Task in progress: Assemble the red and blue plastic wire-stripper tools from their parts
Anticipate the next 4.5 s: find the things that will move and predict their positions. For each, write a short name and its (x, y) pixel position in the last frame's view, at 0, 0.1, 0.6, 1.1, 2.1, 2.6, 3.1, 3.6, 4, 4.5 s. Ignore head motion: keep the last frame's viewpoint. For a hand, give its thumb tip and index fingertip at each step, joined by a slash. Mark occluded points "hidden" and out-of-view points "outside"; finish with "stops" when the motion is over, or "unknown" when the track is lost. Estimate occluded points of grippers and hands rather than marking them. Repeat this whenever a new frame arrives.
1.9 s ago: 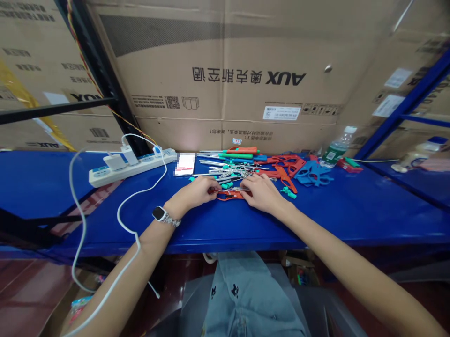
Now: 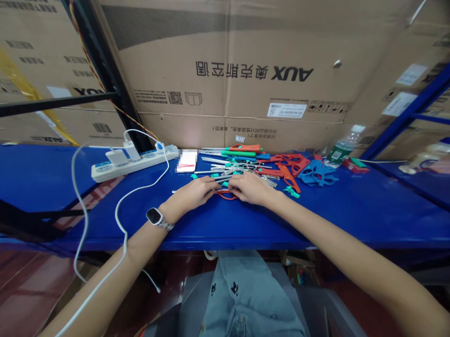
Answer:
red plastic handle half (base shell): (228, 195) (228, 195) (228, 195) (230, 195) (239, 196) (238, 197) (231, 196) (230, 194) (228, 193) (227, 192)
silver metal tube: (174, 192) (175, 192) (175, 195) (178, 188) (183, 186) (182, 187) (184, 185) (181, 191) (177, 190) hidden
left hand: (216, 191)/(223, 192) (216, 191)/(223, 191) (222, 190)/(224, 193) (220, 194)/(220, 198) (220, 198)/(220, 201) (220, 197)/(220, 199) (224, 199)/(224, 196) (223, 197)/(225, 192) (220, 188)/(223, 189) (218, 187)/(218, 192)
right hand: (233, 188)/(232, 193) (233, 189)/(231, 192) (232, 190)/(232, 195) (235, 191)/(234, 195) (231, 190)/(231, 194) (232, 190)/(231, 193) (231, 189)/(229, 191) (233, 199)/(228, 189) stops

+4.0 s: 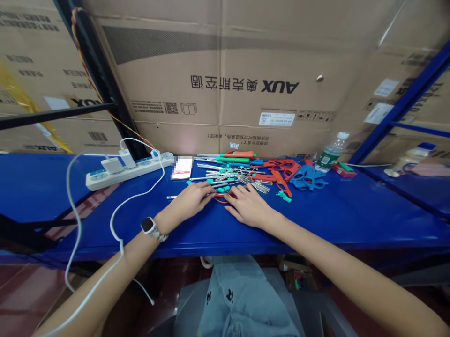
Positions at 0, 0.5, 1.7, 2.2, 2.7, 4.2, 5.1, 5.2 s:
silver metal tube: (172, 198) hidden hidden hidden hidden (204, 195) (208, 196) (208, 196)
right hand: (225, 207)/(224, 197) (225, 207)/(224, 197) (225, 207)/(224, 196) (226, 207)/(225, 197) (226, 207)/(224, 196) (212, 196)/(211, 197) (219, 197)/(210, 200) (221, 197)/(210, 200)

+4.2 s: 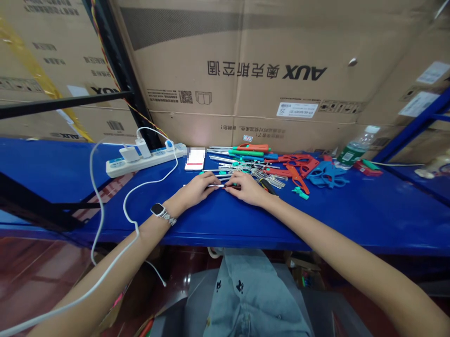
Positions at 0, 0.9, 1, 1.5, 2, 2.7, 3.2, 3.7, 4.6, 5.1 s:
red plastic handle half (base shell): (231, 187) (230, 189) (230, 190) (232, 188) (232, 189) (232, 189) (233, 189) (233, 188) (251, 191) (252, 193)
silver metal tube: (217, 186) (221, 187) (221, 188) (221, 187) (221, 188) (221, 187) (222, 188) (222, 187) (194, 185) (196, 184)
left hand: (217, 186)/(220, 188) (219, 188)/(222, 193) (219, 188)/(222, 192) (220, 188)/(225, 189) (221, 188)/(225, 192) (220, 188)/(224, 189) (221, 187)/(225, 190) (222, 187)/(223, 191) (250, 193)/(244, 186) (249, 195)/(242, 190)
right hand: (225, 188)/(223, 189) (231, 189)/(223, 192) (234, 189)/(223, 191) (228, 188)/(224, 191) (226, 189)/(225, 190) (226, 190)/(226, 191) (226, 190)/(226, 191) (226, 190)/(225, 190) (255, 185)/(248, 185) (251, 186)/(250, 186)

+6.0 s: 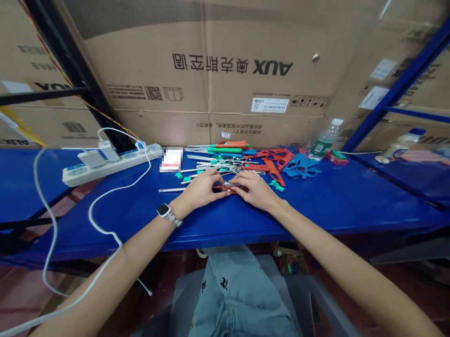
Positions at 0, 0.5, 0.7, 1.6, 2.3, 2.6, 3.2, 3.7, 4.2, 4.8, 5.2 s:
left hand: (229, 192)/(223, 187) (228, 194)/(224, 189) (228, 194)/(225, 189) (227, 190)/(227, 187) (226, 190)/(227, 184) (226, 191)/(226, 188) (227, 191)/(228, 183) (228, 191)/(226, 187) (227, 191)/(226, 184) (227, 190)/(224, 185) (216, 176)/(217, 173)
right hand: (231, 187)/(227, 186) (234, 189)/(230, 188) (236, 190)/(231, 190) (238, 193)/(232, 191) (232, 198)/(229, 185) (232, 199)/(230, 185) (232, 198)/(230, 185) (232, 198)/(230, 184) (233, 198)/(229, 185) (233, 200)/(230, 186) (234, 194)/(229, 183)

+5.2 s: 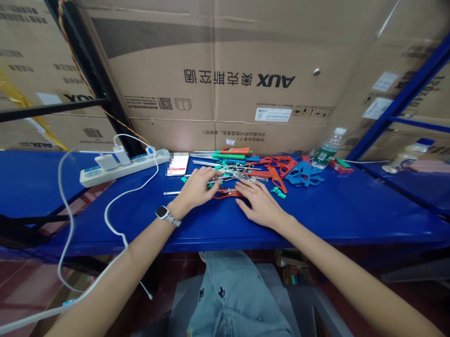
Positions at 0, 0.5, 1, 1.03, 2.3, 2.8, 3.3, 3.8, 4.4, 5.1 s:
red plastic handle half (cover shell): hidden hidden (261, 173) (261, 173) (238, 167) (229, 183) (231, 179) (259, 183) (269, 187) (269, 187)
left hand: (219, 181)/(221, 179) (213, 166)/(215, 165) (238, 174)/(240, 175) (244, 174)/(246, 176) (244, 169)/(239, 171) (213, 171)/(208, 172) (213, 176)/(210, 176) (216, 171)/(216, 173) (211, 173)/(211, 175) (206, 172)/(206, 173)
right hand: (236, 200)/(232, 189) (240, 185)/(234, 184) (274, 181)/(269, 182) (278, 181)/(272, 182) (245, 165)/(246, 172) (233, 192)/(226, 180) (238, 185)/(233, 178) (262, 189)/(261, 184) (231, 174)/(226, 176) (228, 177)/(227, 176)

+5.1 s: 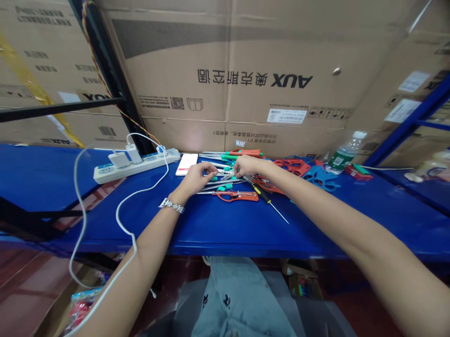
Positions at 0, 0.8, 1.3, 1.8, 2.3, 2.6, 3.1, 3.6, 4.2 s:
small green plastic trigger: (227, 168) (227, 168) (230, 172) (234, 175) (232, 177) (229, 182) (226, 194) stops
left hand: (216, 172)/(216, 174) (219, 174)/(220, 176) (235, 179)/(232, 167) (234, 175)/(239, 178) (232, 179)/(234, 172) (228, 185)/(230, 181) (225, 192)/(228, 192) stops
right hand: (238, 179)/(236, 178) (234, 176)/(234, 176) (232, 169)/(236, 173) (234, 169)/(238, 176) (234, 171)/(236, 178) (233, 175)/(235, 181) (236, 194)/(237, 195) stops

